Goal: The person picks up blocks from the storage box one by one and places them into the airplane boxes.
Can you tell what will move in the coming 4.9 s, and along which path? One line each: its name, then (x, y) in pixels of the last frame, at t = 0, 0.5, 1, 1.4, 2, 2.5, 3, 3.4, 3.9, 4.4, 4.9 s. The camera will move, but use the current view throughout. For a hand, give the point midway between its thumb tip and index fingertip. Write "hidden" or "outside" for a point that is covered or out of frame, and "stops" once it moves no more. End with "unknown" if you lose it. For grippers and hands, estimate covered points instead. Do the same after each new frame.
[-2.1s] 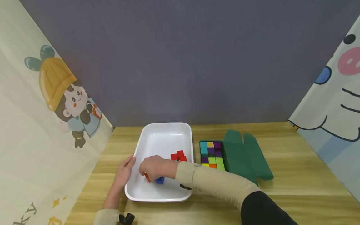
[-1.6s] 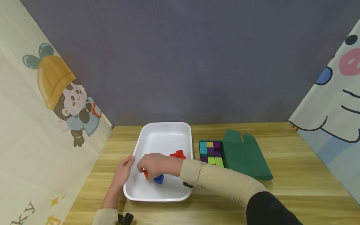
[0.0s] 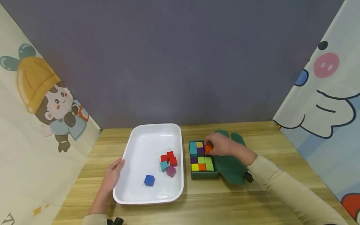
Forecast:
blue cube block: (149, 180) (149, 180) (149, 180) (149, 180) (149, 180) (147, 180) (146, 181) (146, 180) (157, 170) (190, 157) (194, 156)
right hand: (209, 151) (208, 152) (207, 154) (200, 154) (148, 181) (147, 185) (147, 185) (146, 184) (157, 174) (190, 160) (195, 158)

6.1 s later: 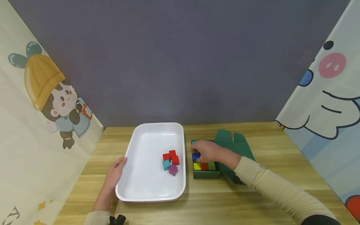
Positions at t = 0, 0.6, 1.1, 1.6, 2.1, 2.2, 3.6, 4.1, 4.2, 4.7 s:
teal cube block: (167, 164) (167, 164) (165, 166) (164, 167) (168, 161) (174, 158) (202, 155) (202, 156) (202, 156) hidden
right hand: (197, 160) (169, 163) (165, 166) (166, 167) (171, 163) (176, 161) (205, 157) (204, 159) (204, 159) (199, 159)

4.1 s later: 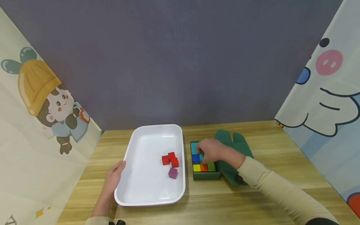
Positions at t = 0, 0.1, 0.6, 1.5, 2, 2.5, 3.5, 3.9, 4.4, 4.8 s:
red cube block: (165, 160) (165, 160) (165, 160) (165, 163) (165, 164) (173, 151) (211, 154) stops
right hand: (204, 159) (204, 160) (199, 159) (164, 162) (162, 163) (174, 157) (211, 158) (212, 158) (210, 160) (211, 161)

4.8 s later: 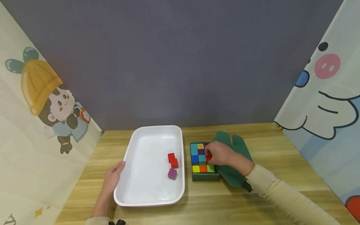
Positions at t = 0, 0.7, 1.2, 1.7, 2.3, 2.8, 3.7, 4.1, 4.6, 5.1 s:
red cube block: (171, 157) (171, 157) (171, 157) (172, 158) (174, 154) (194, 149) (195, 164) stops
right hand: (209, 162) (185, 154) (171, 155) (170, 159) (171, 151) (193, 153) (197, 168) (196, 169) (195, 167) (174, 162)

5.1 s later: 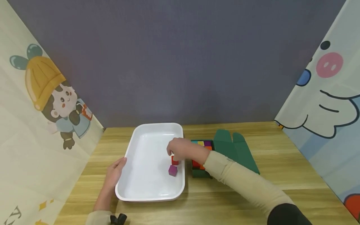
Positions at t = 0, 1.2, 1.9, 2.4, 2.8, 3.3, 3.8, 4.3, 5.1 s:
red cube block: (175, 161) (170, 154) (201, 158) (203, 161) (202, 162) hidden hidden hidden (201, 165)
purple cube block: (173, 171) (173, 171) (173, 171) (173, 171) (173, 171) (173, 171) (171, 171) (169, 170) (181, 158)
right hand: (174, 159) (173, 156) (202, 160) (205, 163) (205, 164) (202, 164) (173, 174) (171, 170) (182, 163)

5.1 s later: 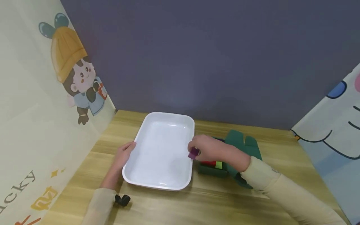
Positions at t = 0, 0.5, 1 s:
purple cube block: (193, 153) (221, 159) (222, 163)
right hand: (194, 158) (224, 164) (224, 166)

